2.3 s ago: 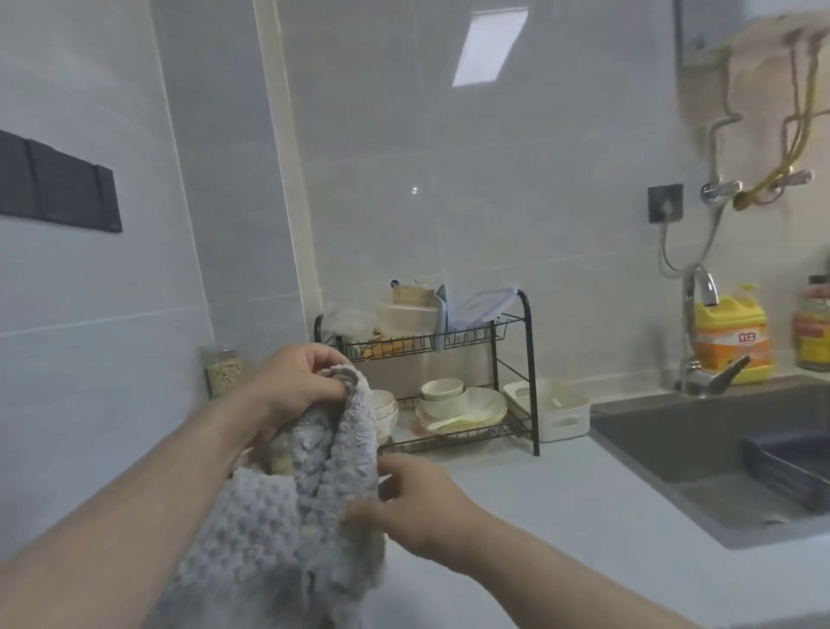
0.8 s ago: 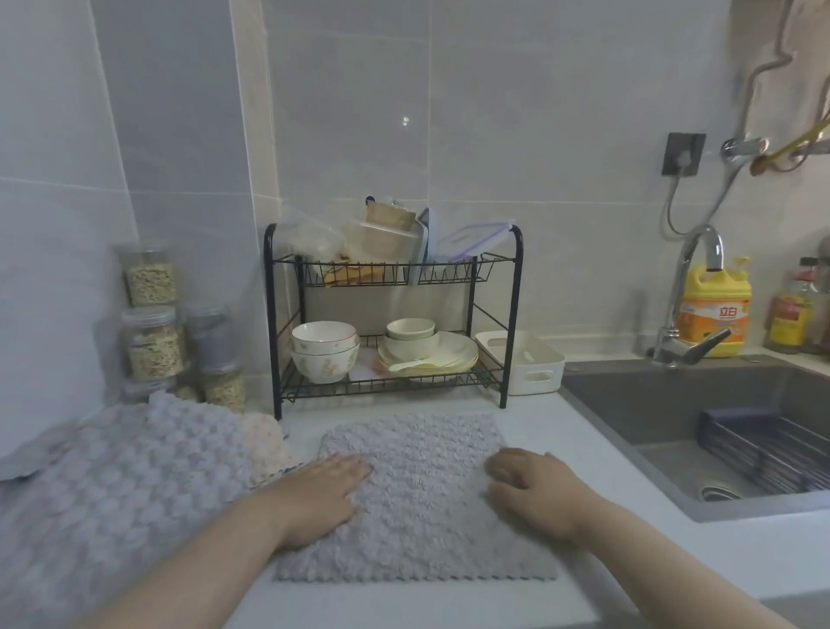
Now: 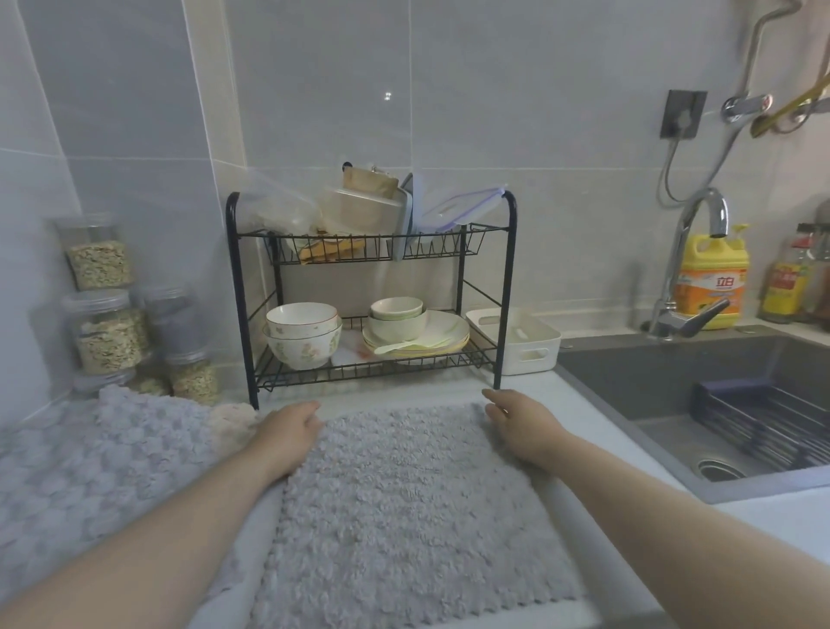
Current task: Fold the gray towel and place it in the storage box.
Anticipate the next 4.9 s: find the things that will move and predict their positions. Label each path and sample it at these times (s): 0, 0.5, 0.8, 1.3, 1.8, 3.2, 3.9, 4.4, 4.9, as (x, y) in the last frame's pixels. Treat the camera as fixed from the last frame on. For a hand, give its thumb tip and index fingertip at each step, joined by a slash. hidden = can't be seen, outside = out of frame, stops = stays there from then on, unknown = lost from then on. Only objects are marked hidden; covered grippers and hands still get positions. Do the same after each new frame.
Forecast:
gray textured towel: (409, 506) (417, 486) (420, 490) (426, 535) (423, 547) (402, 512) (462, 497) (424, 508) (412, 500)
left hand: (317, 416)/(317, 401) (311, 413)/(326, 413) (317, 407)/(315, 404) (286, 578)/(302, 580) (277, 587)/(298, 606) (356, 503)/(341, 453) (375, 526)/(352, 464) (376, 528)/(353, 476) (333, 509)/(348, 498)
right hand: (490, 405)/(485, 393) (502, 388)/(488, 382) (529, 390)/(509, 387) (576, 550)/(574, 549) (577, 581)/(578, 586) (461, 479)/(463, 466) (560, 448)/(560, 422) (433, 433)/(411, 382) (423, 414)/(407, 402)

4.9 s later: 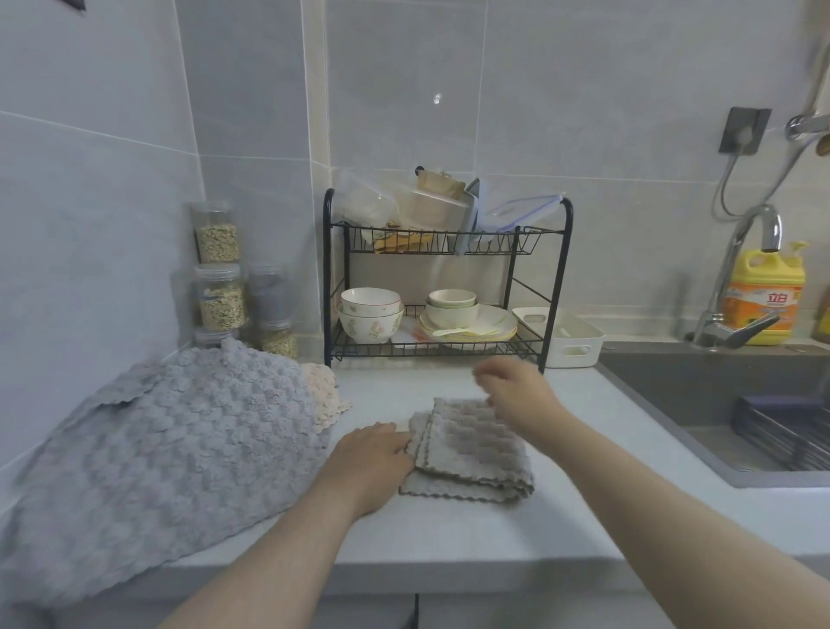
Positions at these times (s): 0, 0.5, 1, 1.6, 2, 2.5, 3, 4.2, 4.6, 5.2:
gray textured towel: (469, 451) (454, 454) (452, 456) (476, 434) (464, 430) (473, 425) (475, 444) (470, 440) (489, 334) outside
left hand: (404, 451)/(413, 447) (407, 421)/(418, 423) (426, 454)/(409, 436) (452, 433)/(449, 412) (435, 429)/(436, 412) (444, 429)/(459, 412) (455, 433)/(456, 400) (464, 463)/(458, 420) (476, 330)/(462, 322) (802, 122)/(796, 135)
right hand: (484, 382)/(469, 372) (485, 435)/(471, 412) (477, 437)/(510, 458) (496, 435)/(495, 425) (494, 436)/(489, 433) (516, 444)/(493, 420) (501, 444)/(489, 424) (488, 451)/(487, 431) (522, 338)/(519, 336) outside

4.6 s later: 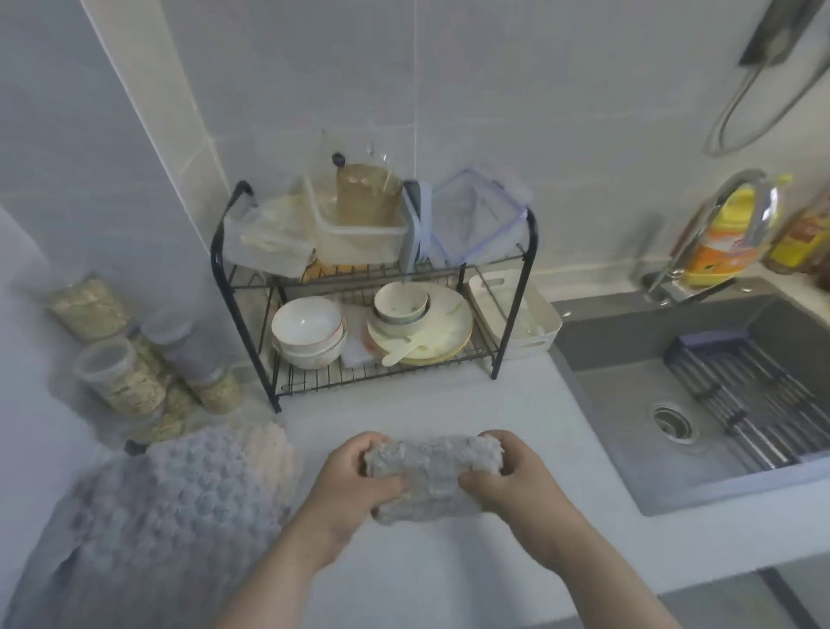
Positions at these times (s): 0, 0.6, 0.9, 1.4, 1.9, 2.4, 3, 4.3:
gray textured towel: (433, 476) outside outside outside outside outside outside outside
left hand: (418, 488)/(405, 456) (823, 451)/(811, 417) outside outside outside outside outside outside
right hand: (467, 486)/(466, 456) outside outside unknown

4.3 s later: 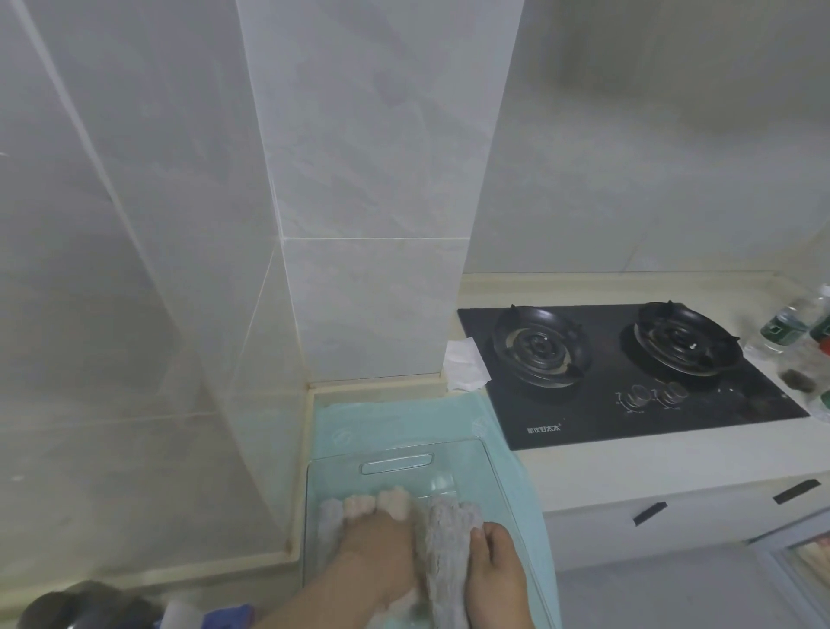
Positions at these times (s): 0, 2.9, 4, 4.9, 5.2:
gray textured towel: (447, 555) (434, 535) hidden hidden hidden
left hand: (394, 528)/(393, 522) (360, 495)/(362, 502) unknown
right hand: (477, 531)/(468, 543) (445, 509)/(445, 522) unknown

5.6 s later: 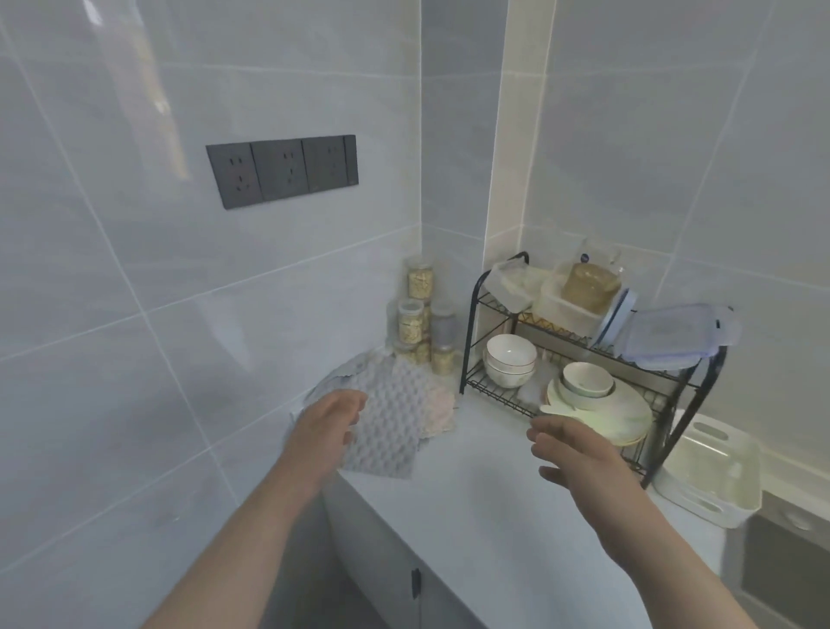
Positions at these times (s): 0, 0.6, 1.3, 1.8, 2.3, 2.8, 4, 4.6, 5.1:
gray textured towel: (380, 418) (380, 418) (368, 414) (353, 428) (422, 473) (469, 518) (512, 513) (510, 518) (493, 517)
left hand: (359, 394)/(372, 399) (372, 359)/(382, 351) (368, 365)/(379, 363) (344, 364)/(348, 369) (414, 360)/(428, 369) (415, 505)/(423, 511) (489, 424)/(497, 414) (487, 436)/(487, 432) (476, 429)/(480, 439)
right hand: (536, 440)/(528, 423) (420, 371)/(418, 376) (400, 376)/(394, 363) (424, 398)/(412, 401) (528, 452)/(513, 456) (502, 591)/(511, 579) (585, 507)/(604, 496) (604, 526)/(598, 521) (549, 514)/(546, 498)

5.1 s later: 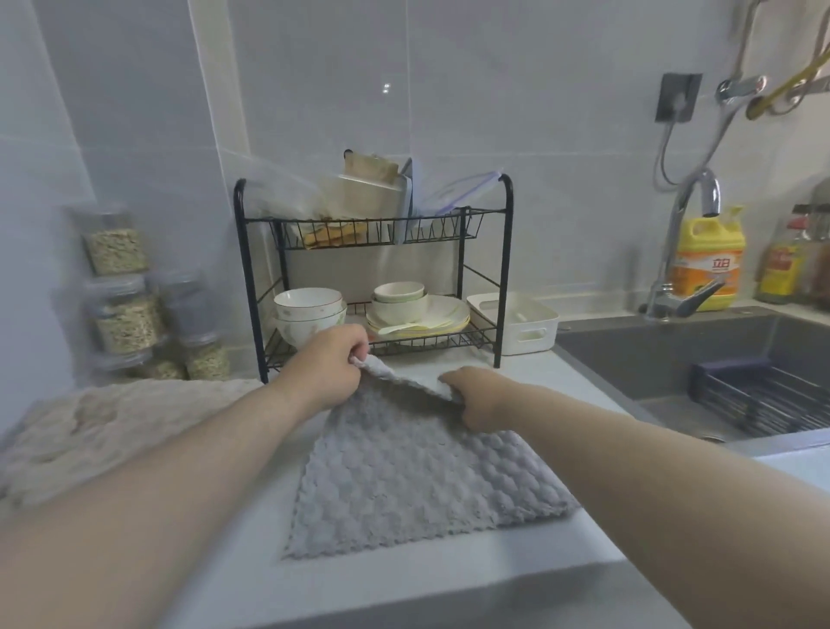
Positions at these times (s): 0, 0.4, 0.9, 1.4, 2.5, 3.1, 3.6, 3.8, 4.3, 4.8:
gray textured towel: (421, 464) (426, 460) (432, 484) (428, 489) (440, 486) (477, 482) (456, 484) (436, 488) (411, 488) (389, 485)
left hand: (340, 364)/(357, 364) (307, 397)/(318, 398) (313, 513)/(316, 512) (295, 506)/(306, 491) (364, 499)/(350, 450) (473, 496)/(457, 441) (391, 499)/(376, 461) (372, 490)/(371, 465) (309, 474)/(332, 438) (362, 461)/(355, 424)
right hand: (469, 410)/(453, 402) (515, 375)/(512, 386) (552, 481)/(542, 471) (557, 506)/(562, 497) (559, 433)/(578, 442) (568, 483)/(573, 460) (548, 409)/(532, 378) (456, 405)/(438, 368) (415, 420)/(399, 411) (390, 474)/(428, 444)

